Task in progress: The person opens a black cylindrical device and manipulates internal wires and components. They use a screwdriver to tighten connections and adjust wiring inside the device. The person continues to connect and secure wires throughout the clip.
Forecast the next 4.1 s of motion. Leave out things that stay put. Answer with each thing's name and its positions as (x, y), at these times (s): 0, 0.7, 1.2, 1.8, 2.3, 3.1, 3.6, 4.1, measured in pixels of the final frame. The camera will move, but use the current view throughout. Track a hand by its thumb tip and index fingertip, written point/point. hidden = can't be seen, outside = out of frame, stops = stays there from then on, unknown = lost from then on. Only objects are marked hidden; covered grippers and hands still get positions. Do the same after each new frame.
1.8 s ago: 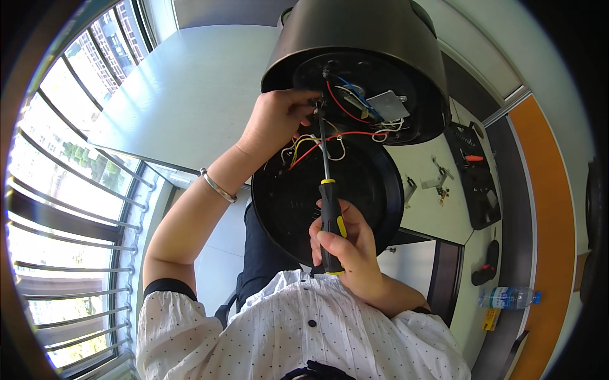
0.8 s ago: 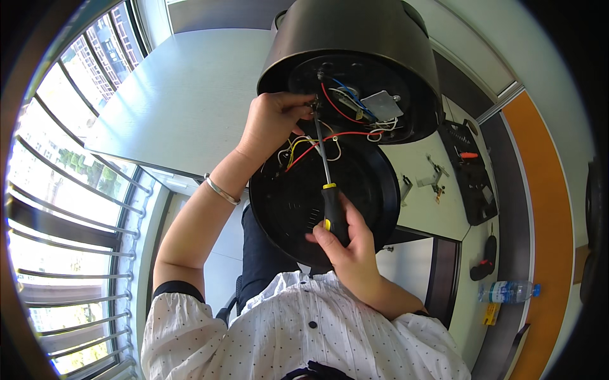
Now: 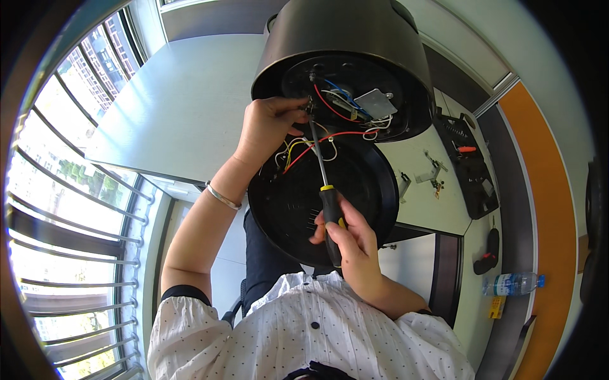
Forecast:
black and yellow screwdriver: (328, 194) (330, 192) (340, 197) (342, 199) (344, 198) (352, 200) (332, 204) (339, 200)
left hand: (299, 111)/(305, 99) (301, 111)/(306, 100) (309, 117)/(313, 106) (312, 117)/(317, 107) (313, 118)/(317, 108) (330, 143)/(322, 152) (327, 147)/(320, 144) (329, 139)/(326, 141)
right hand: (326, 224)/(330, 192) (325, 232)/(336, 193) (341, 234)/(344, 198) (339, 231)/(353, 197) (342, 233)/(354, 198) (354, 234)/(364, 202) (336, 247)/(354, 206) (338, 242)/(325, 214)

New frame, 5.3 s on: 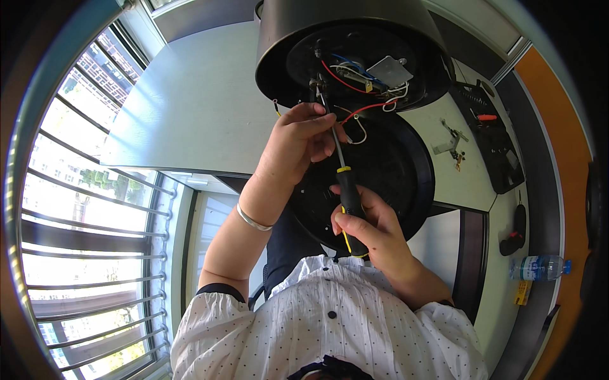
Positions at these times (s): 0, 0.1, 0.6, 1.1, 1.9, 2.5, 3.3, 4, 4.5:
left hand: (329, 114)/(326, 113) (328, 114)/(325, 114) (329, 114)/(324, 113) (327, 114)/(323, 114) (327, 113)/(324, 111) (322, 105)/(318, 111) (331, 114)/(344, 127) (330, 110)/(344, 122) (330, 109)/(344, 122)
right hand: (341, 219)/(334, 192) (341, 219)/(334, 192) (335, 219)/(334, 192) (335, 219)/(335, 193) (334, 218)/(336, 194) (339, 218)/(349, 178) (350, 223)/(336, 190) stops

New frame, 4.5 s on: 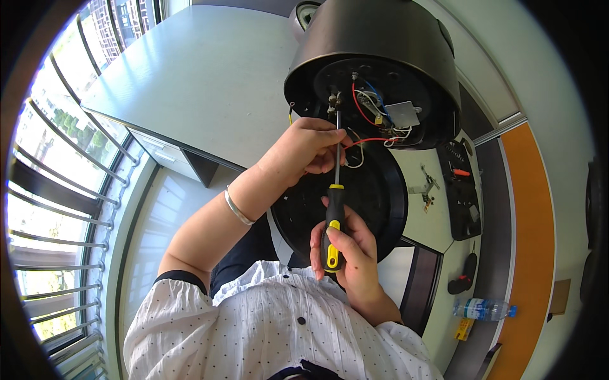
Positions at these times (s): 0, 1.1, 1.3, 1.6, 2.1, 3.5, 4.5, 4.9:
right hand: (334, 230)/(325, 200) (336, 241)/(323, 212) (322, 236)/(328, 215) (319, 237)/(333, 205) (330, 233)/(352, 200) (339, 238)/(342, 197) (328, 240)/(347, 205) (329, 234)/(347, 197)

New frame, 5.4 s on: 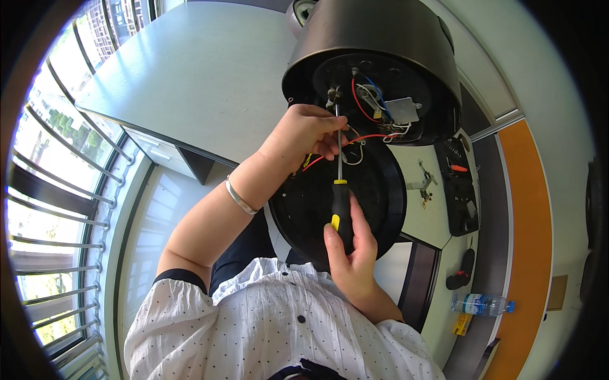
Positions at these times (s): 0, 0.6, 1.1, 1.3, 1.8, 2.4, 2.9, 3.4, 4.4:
black and yellow screwdriver: (341, 185) (344, 183) (338, 186) (344, 185) (333, 189) (338, 188) (351, 185) (350, 195) (368, 206)
left hand: (342, 116)/(343, 126) (327, 104)/(335, 87) (329, 101)/(335, 89) (327, 103)/(335, 91) (326, 104)/(334, 91) (326, 105)/(334, 91) (326, 99)/(332, 90) (328, 99)/(325, 92) (325, 103)/(325, 101)
right hand: (330, 228)/(349, 193) (334, 226)/(359, 194) (331, 232)/(337, 197) (337, 227)/(329, 196) (322, 213)/(337, 190) (328, 219)/(345, 189) (346, 214)/(364, 181) (345, 223)/(364, 191) (365, 234)/(384, 204)

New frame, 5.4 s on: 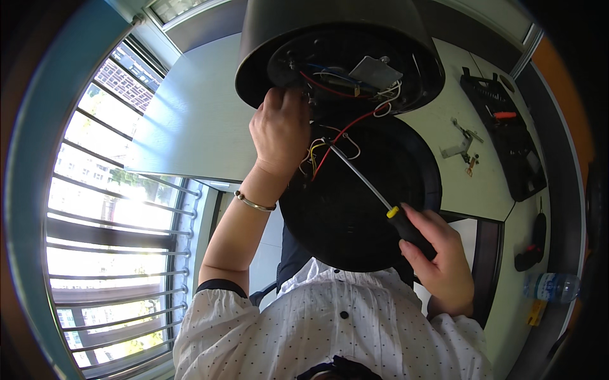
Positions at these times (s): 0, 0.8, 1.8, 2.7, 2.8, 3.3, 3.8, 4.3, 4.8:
black and yellow screwdriver: (393, 213) (427, 217) (450, 210) (453, 159) (452, 156) (437, 159) (446, 140) (449, 134) (449, 130)
small metal screw: hidden hidden hidden (329, 161) (333, 163) (338, 175) (323, 176) (337, 184) (349, 172)
left hand: (304, 99)/(300, 97) (305, 97)/(304, 96) (280, 116)/(278, 109) (318, 164)/(326, 158) (321, 165)/(329, 161) (326, 174)/(333, 170) (314, 176)/(321, 170) (325, 180)/(334, 175) (336, 175)/(344, 168)
right hand: (406, 244)/(406, 206) (434, 248)/(435, 214) (454, 244)/(458, 209) (458, 186)/(462, 162) (456, 182)/(460, 158) (447, 180)/(444, 157) (448, 170)/(433, 151) (449, 153)/(437, 134) (454, 146)/(446, 127)

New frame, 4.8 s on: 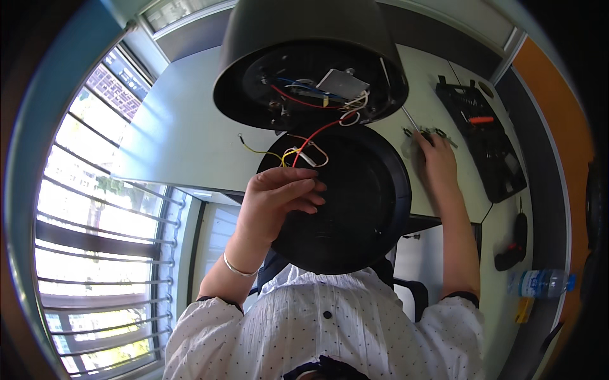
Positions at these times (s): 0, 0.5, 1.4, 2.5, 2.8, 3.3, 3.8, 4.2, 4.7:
small metal screw: (317, 178) (342, 196) (332, 204) (309, 210) (318, 207) (323, 203) (330, 207) (335, 207) (338, 206)
left hand: (305, 181)/(312, 174) (326, 194)/(333, 191) (324, 205)/(332, 206) (298, 212)/(306, 209) (306, 207)/(312, 205) (313, 204)/(314, 201) (322, 207)/(321, 204) (329, 202)/(329, 204) (328, 205)/(329, 201)
right hand: (427, 151)/(419, 133) (355, 211)/(356, 190) (340, 214)/(336, 203) (318, 230)/(320, 216) (325, 228)/(331, 213) (331, 221)/(334, 211) (335, 220)/(341, 213) (339, 216)/(341, 208) (339, 212)/(339, 204)

